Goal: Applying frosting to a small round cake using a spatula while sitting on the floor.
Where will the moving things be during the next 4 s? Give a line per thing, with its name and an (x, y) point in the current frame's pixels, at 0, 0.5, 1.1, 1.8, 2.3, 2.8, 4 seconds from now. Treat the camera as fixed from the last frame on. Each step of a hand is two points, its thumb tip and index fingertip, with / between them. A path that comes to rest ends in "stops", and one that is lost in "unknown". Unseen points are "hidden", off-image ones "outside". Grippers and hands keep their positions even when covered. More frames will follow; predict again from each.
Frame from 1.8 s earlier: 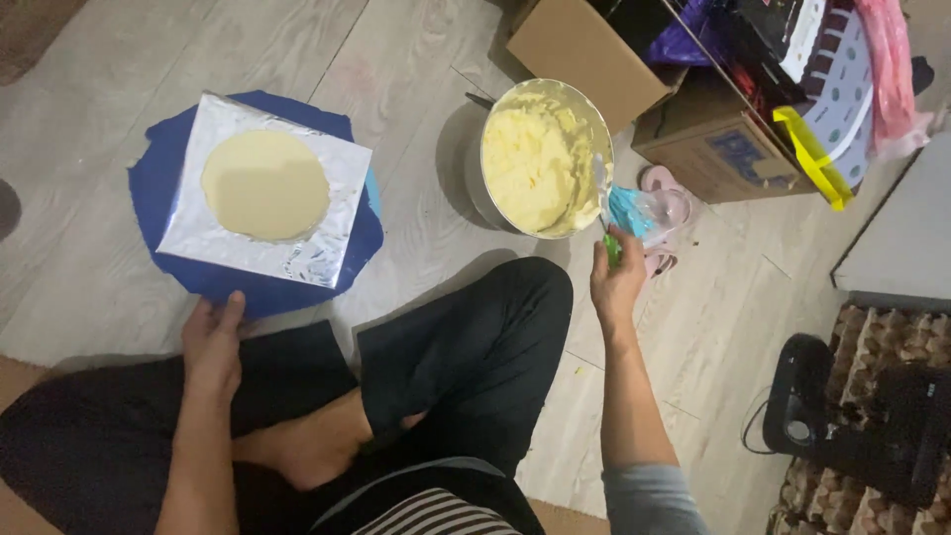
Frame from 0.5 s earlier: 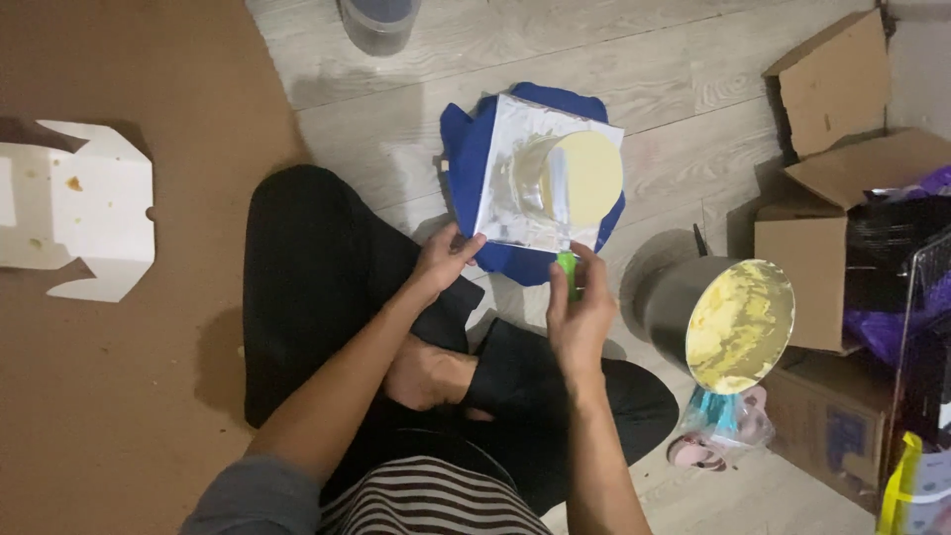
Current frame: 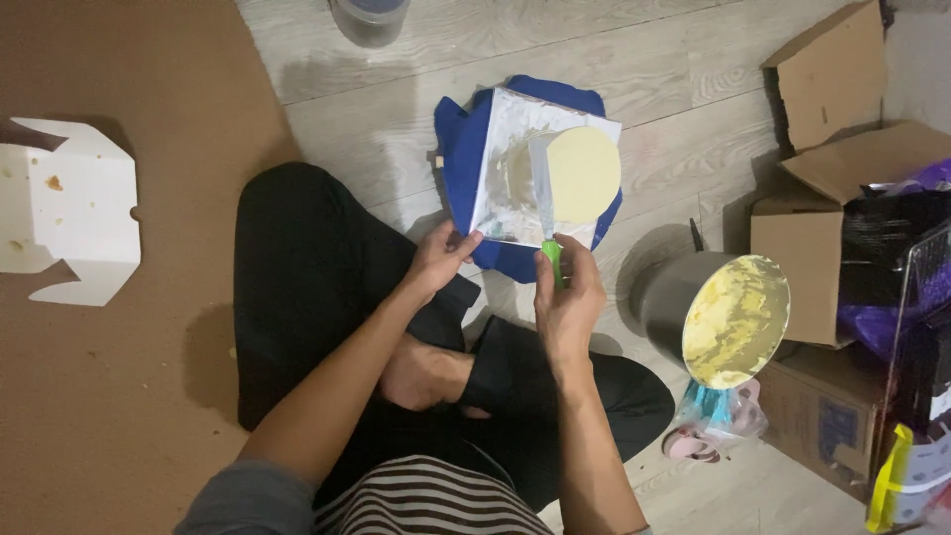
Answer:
green-handled metal spatula: (548, 226) (576, 225) (777, 374) (742, 471) (797, 274) (603, 136) (584, 139)
round frosted cake on foil board: (557, 172) (552, 175) (531, 173) (528, 161) (564, 166) (588, 177) (588, 173)
turntable covered with blue cloth: (528, 178) (523, 181) (513, 175) (520, 163) (532, 172) (555, 175) (548, 166)
left hand: (479, 231)/(469, 233) (481, 233)/(467, 234) (479, 239)/(461, 238) (506, 233)/(485, 229) (489, 261)/(483, 250) (489, 257)/(482, 245) (483, 239)/(471, 226)
right hand: (543, 255)/(559, 237) (570, 253)/(583, 239) (758, 387)/(778, 386) (731, 474)/(749, 471) (804, 310)/(815, 282) (597, 125)/(611, 130) (568, 126)/(601, 123)

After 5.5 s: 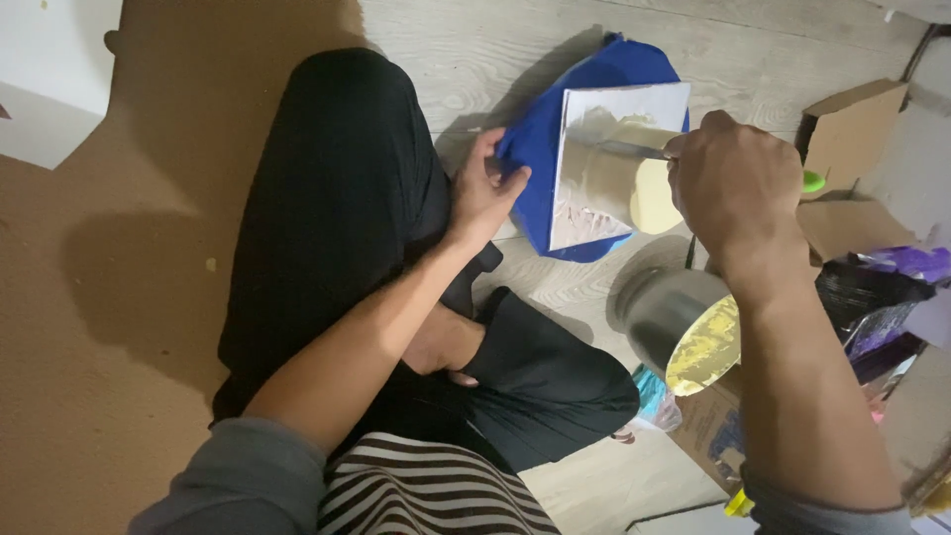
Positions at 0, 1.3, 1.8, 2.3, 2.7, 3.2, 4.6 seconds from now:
green-handled metal spatula: (698, 160) (694, 153) (707, 150) (703, 158) (699, 163) (694, 174) (686, 440)
turntable covered with blue cloth: (591, 152) (598, 153) (599, 153) (600, 152) (600, 152) (598, 154) (610, 178)
left hand: (524, 176)/(504, 133) (526, 194)/(519, 179) (528, 198)/(521, 185) (525, 195)/(520, 182) (527, 183)/(518, 156) (529, 172)/(518, 137) (540, 255)/(521, 220)
right hand: (685, 146)/(707, 157) (694, 129)/(724, 146) (707, 132)/(733, 147) (695, 151)/(708, 155) (689, 143)/(727, 161) (688, 156)/(717, 168) (664, 442)/(682, 445)

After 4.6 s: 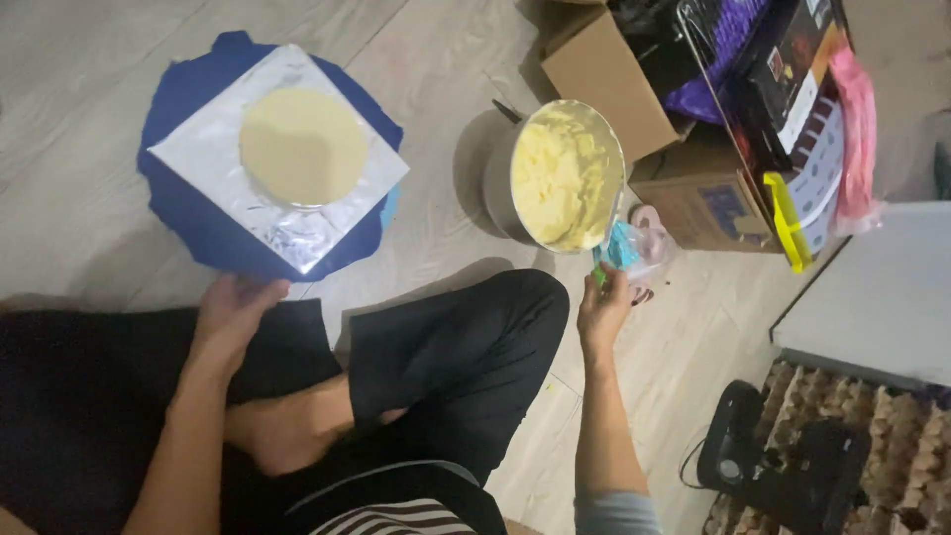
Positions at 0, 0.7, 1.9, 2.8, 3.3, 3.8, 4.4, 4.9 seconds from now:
green-handled metal spatula: (602, 256) (535, 237) (215, 225) (255, 199) (563, 181) (575, 239) (511, 237) (231, 235)
round frosted cake on foil board: (294, 153) (249, 143) (231, 132) (229, 140) (236, 139) (238, 133) (237, 139) (224, 141)
turntable covered with blue cloth: (270, 160) (219, 157) (211, 148) (212, 159) (218, 157) (220, 156) (229, 157) (213, 164)
left hand: (289, 283)/(259, 268) (232, 266)/(229, 262) (206, 245)/(207, 251) (204, 251)/(204, 257) (201, 254)/(203, 262) (201, 254)/(200, 252) (138, 230)/(129, 238) (176, 238)/(181, 248)
right hand: (589, 275)/(602, 263) (529, 269)/(539, 249) (241, 254)/(237, 228) (273, 233)/(275, 209) (553, 203)/(571, 193) (565, 261)/(574, 251) (503, 266)/(520, 250) (255, 262)/(257, 237)

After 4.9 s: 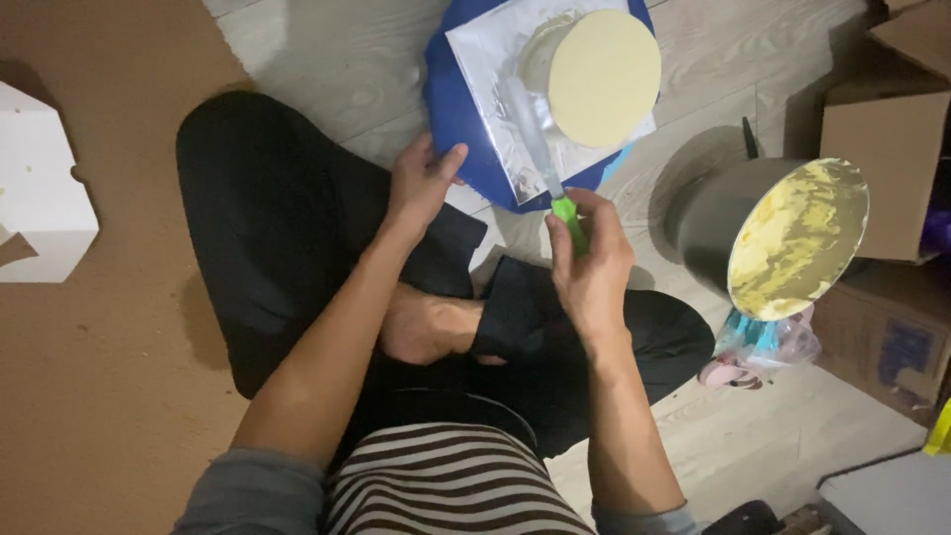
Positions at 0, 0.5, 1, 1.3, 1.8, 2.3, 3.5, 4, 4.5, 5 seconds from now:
green-handled metal spatula: (551, 178) (568, 164) (585, 159) (598, 157) (651, 162) (864, 356) (842, 357) (618, 215) (601, 174) (577, 173)
round frosted cake on foil board: (572, 83) (575, 85) (575, 83) (576, 85) (574, 90) (574, 90) (580, 98) (585, 102) (577, 101) (587, 84)
turntable covered with blue cloth: (535, 95) (535, 97) (535, 97) (535, 99) (530, 99) (530, 99) (541, 102) (549, 100) (543, 100) (557, 78)
left hand: (467, 144)/(457, 151) (468, 143)/(461, 151) (466, 144)/(458, 149) (465, 144)/(456, 150) (463, 144)/(449, 139) (457, 170)/(453, 175) (478, 192)/(466, 184) (493, 194)/(482, 185) (473, 154)/(464, 158) (472, 153)/(466, 161)
right hand: (553, 213)/(571, 193) (568, 199)/(583, 181) (582, 197)/(599, 176) (598, 196)/(614, 176) (641, 193)/(663, 176) (827, 377)/(839, 371) (815, 374)/(836, 378) (618, 244)/(638, 223) (599, 215)/(617, 194) (581, 216)/(595, 194)

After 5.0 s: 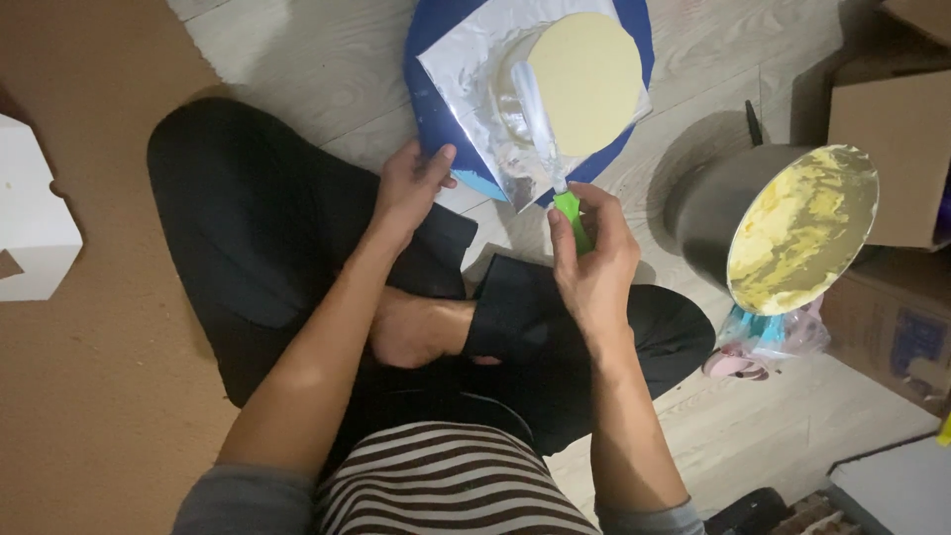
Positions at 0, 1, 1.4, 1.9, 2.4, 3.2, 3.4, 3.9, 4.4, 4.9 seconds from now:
green-handled metal spatula: (553, 166) (695, 178) (861, 325) (841, 344) (724, 408) (806, 369) (838, 377) (812, 361) (819, 362) (787, 350)
left hand: (449, 147)/(447, 155) (444, 136)/(443, 145) (442, 146)/(443, 150) (464, 143)/(458, 145) (453, 160)/(424, 145) (482, 186)/(485, 156) (488, 185)/(485, 157) (491, 140)/(479, 101) (497, 108)/(484, 67) (484, 94)/(470, 53)
right hand: (559, 211)/(573, 188) (675, 211)/(695, 194) (807, 329)/(835, 331) (794, 345)/(814, 345) (689, 410)/(717, 411) (753, 364)/(780, 365) (792, 367)/(815, 378) (779, 365)/(800, 354) (774, 369)/(814, 367) (759, 342)/(813, 369)

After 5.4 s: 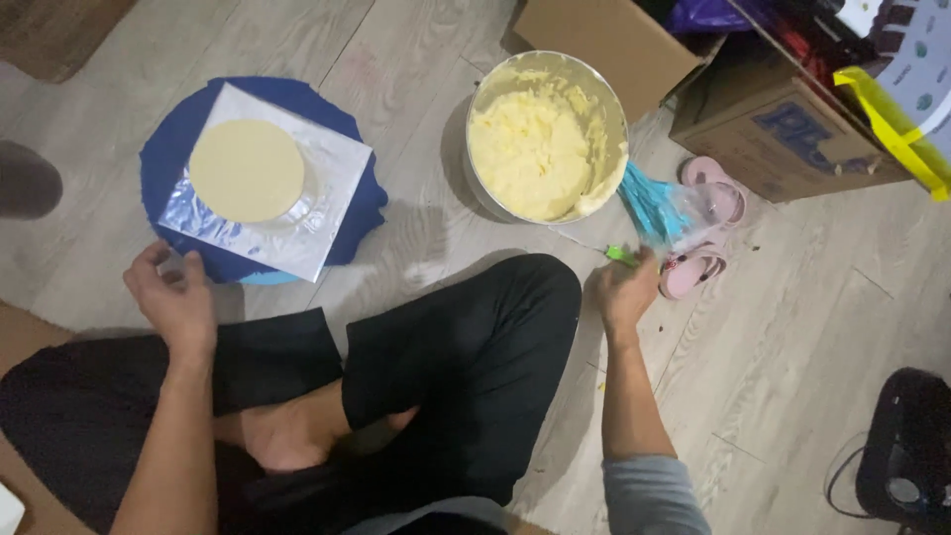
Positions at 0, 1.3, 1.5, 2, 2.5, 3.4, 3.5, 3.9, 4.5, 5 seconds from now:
green-handled metal spatula: (605, 250) (547, 262) stops
round frosted cake on foil board: (256, 177) (256, 177) (290, 182) (251, 183) (109, 99) outside outside outside outside outside
left hand: (194, 259)/(165, 247) (203, 227)/(184, 221) (217, 218)/(197, 222) (166, 203)/(209, 200) outside outside outside outside outside outside
right hand: (611, 268)/(640, 248) (409, 305)/(409, 283) (347, 271)/(359, 260) (303, 271)/(314, 265) (304, 253)/(237, 229) outside outside unknown

